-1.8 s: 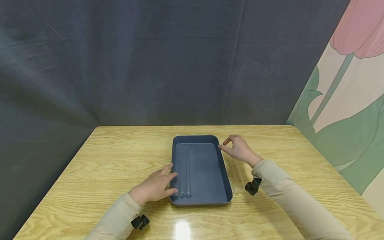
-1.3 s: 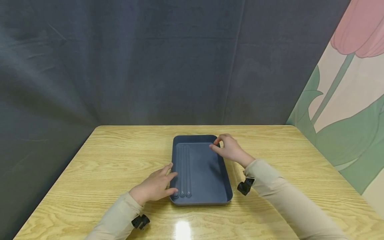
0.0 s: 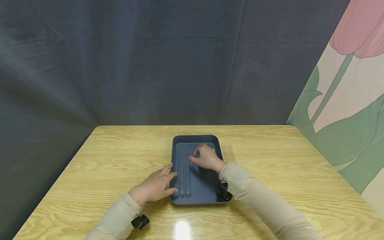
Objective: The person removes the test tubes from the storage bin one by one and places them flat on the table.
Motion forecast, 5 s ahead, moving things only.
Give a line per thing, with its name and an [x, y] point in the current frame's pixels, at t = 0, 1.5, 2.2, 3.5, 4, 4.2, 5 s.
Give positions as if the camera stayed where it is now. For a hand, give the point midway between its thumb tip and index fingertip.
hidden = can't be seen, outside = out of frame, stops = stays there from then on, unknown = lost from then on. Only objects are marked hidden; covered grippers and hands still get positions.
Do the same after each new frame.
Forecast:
clear glass test tube: [188, 171] [188, 170] [188, 170] [190, 163] [190, 162] [191, 161] [198, 159]
left hand: [181, 182] [180, 174] stops
right hand: [196, 159] [193, 168] [194, 167] [194, 161] [195, 159] [196, 158] [203, 156]

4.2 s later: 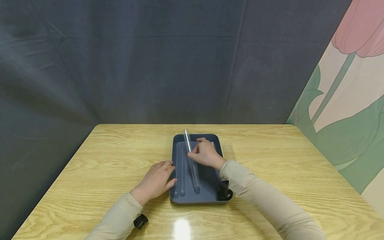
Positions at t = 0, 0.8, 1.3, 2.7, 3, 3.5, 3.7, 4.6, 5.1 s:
clear glass test tube: [192, 160] [198, 158] [203, 158] [216, 159] [219, 159] [223, 159] [225, 157] [228, 155] [232, 156]
right hand: [196, 157] [204, 155] [208, 155] [223, 155] [225, 156] [229, 155] [231, 154] [235, 151] [238, 152]

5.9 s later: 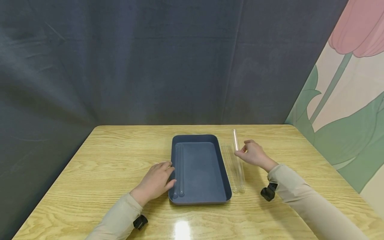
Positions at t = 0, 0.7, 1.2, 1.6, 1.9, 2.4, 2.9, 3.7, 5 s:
clear glass test tube: [239, 159] [243, 161] [243, 167] stops
right hand: [244, 155] [249, 159] [248, 161] [247, 163] [247, 164] [241, 153] [227, 148] [206, 150] [189, 164]

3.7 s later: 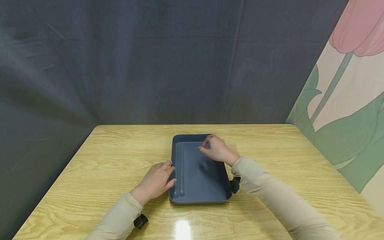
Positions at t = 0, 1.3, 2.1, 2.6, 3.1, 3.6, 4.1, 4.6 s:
clear glass test tube: [182, 169] [182, 169] [182, 170] [183, 170] [186, 168] [186, 167] [187, 166] [188, 164]
right hand: [206, 149] [189, 163] [187, 168] [188, 168] [189, 167] [190, 165] [192, 163] [193, 161]

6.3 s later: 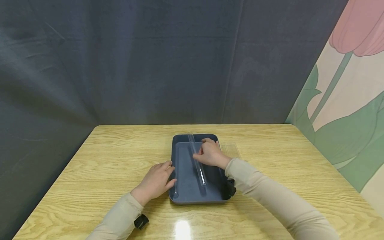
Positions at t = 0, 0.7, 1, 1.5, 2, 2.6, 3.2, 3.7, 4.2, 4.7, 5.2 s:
clear glass test tube: [197, 159] [203, 159] [206, 159] [212, 159] [218, 159] [225, 159] [231, 160] [236, 161] [241, 161] [245, 162] [247, 164]
right hand: [202, 159] [208, 158] [211, 158] [218, 159] [223, 157] [231, 157] [237, 158] [241, 160] [246, 160] [249, 161] [251, 162]

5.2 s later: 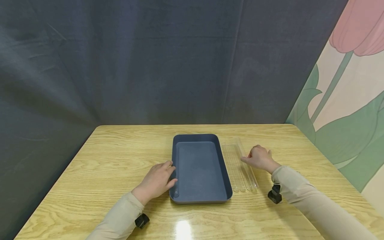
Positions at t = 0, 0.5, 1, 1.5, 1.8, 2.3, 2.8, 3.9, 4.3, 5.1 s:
right hand: [251, 162] [252, 164] [253, 164] [253, 164] [251, 159] [243, 152] [235, 151] [210, 154] [204, 156] [194, 159]

